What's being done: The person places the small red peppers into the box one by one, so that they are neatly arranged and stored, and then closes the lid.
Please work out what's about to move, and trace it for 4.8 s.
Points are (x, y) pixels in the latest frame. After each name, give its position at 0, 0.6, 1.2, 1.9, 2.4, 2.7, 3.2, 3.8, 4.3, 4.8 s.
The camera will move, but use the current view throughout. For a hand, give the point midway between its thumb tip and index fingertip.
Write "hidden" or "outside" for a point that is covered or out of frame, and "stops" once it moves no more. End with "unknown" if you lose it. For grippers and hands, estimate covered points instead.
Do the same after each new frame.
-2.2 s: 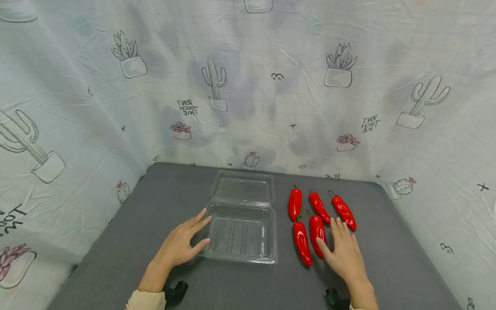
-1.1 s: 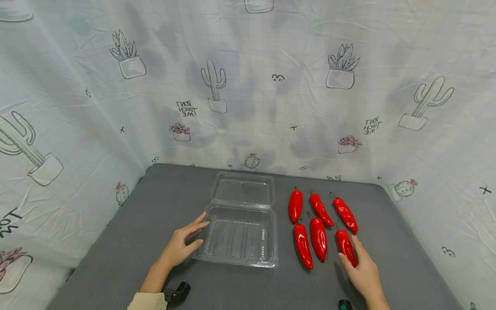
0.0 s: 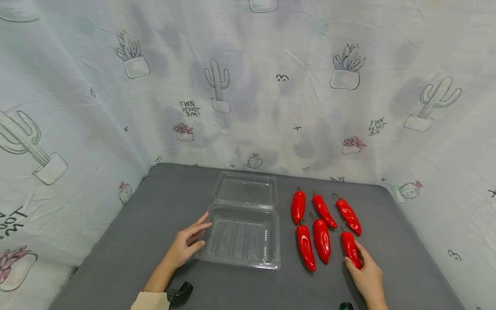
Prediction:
small red pepper: (351, 250) (352, 249) (350, 248) (342, 242) (328, 233) (319, 228) (299, 223) (279, 221) (262, 222) (248, 227)
right hand: (351, 252) (352, 252) (348, 250) (340, 243) (328, 234) (320, 230) (300, 226) (279, 223) (261, 225) (246, 229)

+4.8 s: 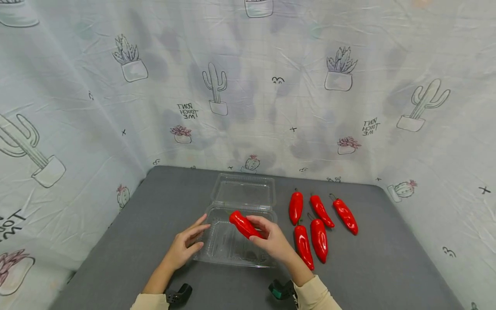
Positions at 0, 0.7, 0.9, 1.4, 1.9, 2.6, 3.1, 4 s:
small red pepper: (246, 226) (238, 241) (237, 245) (238, 252) stops
right hand: (244, 229) (235, 242) (234, 247) (234, 253) (233, 256) (233, 248) (234, 238) (268, 223)

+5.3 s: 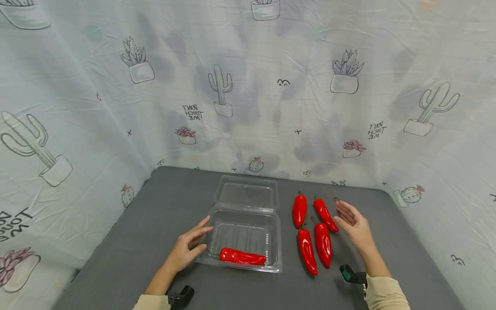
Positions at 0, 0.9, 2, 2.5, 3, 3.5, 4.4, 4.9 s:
small red pepper: hidden (350, 218) (349, 217) (350, 219) (349, 220) (345, 217) (319, 211) (299, 215)
right hand: (334, 211) (351, 213) (348, 215) (347, 216) (348, 216) (343, 209) (315, 206) (297, 211)

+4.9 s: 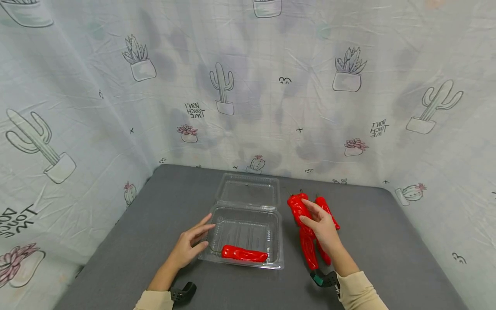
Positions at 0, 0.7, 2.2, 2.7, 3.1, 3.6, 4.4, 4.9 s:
small red pepper: (300, 214) (275, 218) (253, 232) (251, 235) (250, 240) stops
right hand: (299, 209) (271, 213) (244, 229) (242, 234) (241, 239) (241, 242) (240, 240) (241, 237)

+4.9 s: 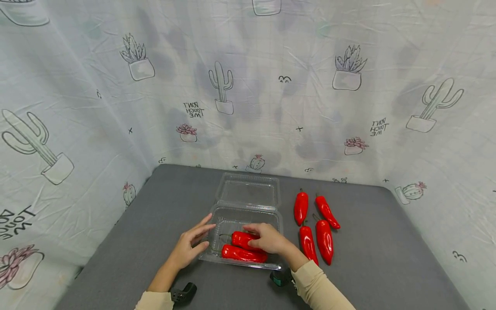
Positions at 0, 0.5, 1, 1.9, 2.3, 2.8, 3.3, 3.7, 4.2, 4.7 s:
right hand: (241, 237) (242, 232) (243, 228) (264, 224) (288, 226) (316, 225) (330, 227) (325, 232) (326, 234) (327, 235)

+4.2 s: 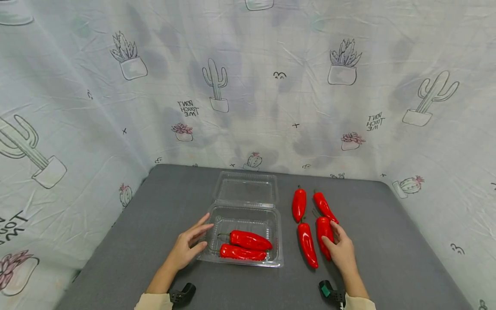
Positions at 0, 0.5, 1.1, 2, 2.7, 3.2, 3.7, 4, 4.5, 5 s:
small red pepper: (325, 237) (326, 237) (325, 237) (323, 233) (320, 230) (312, 228) (297, 227) (284, 223) (268, 220) (260, 220)
right hand: (325, 231) (325, 232) (325, 232) (322, 227) (321, 226) (311, 225) (295, 224) (282, 221) (264, 218) (255, 218)

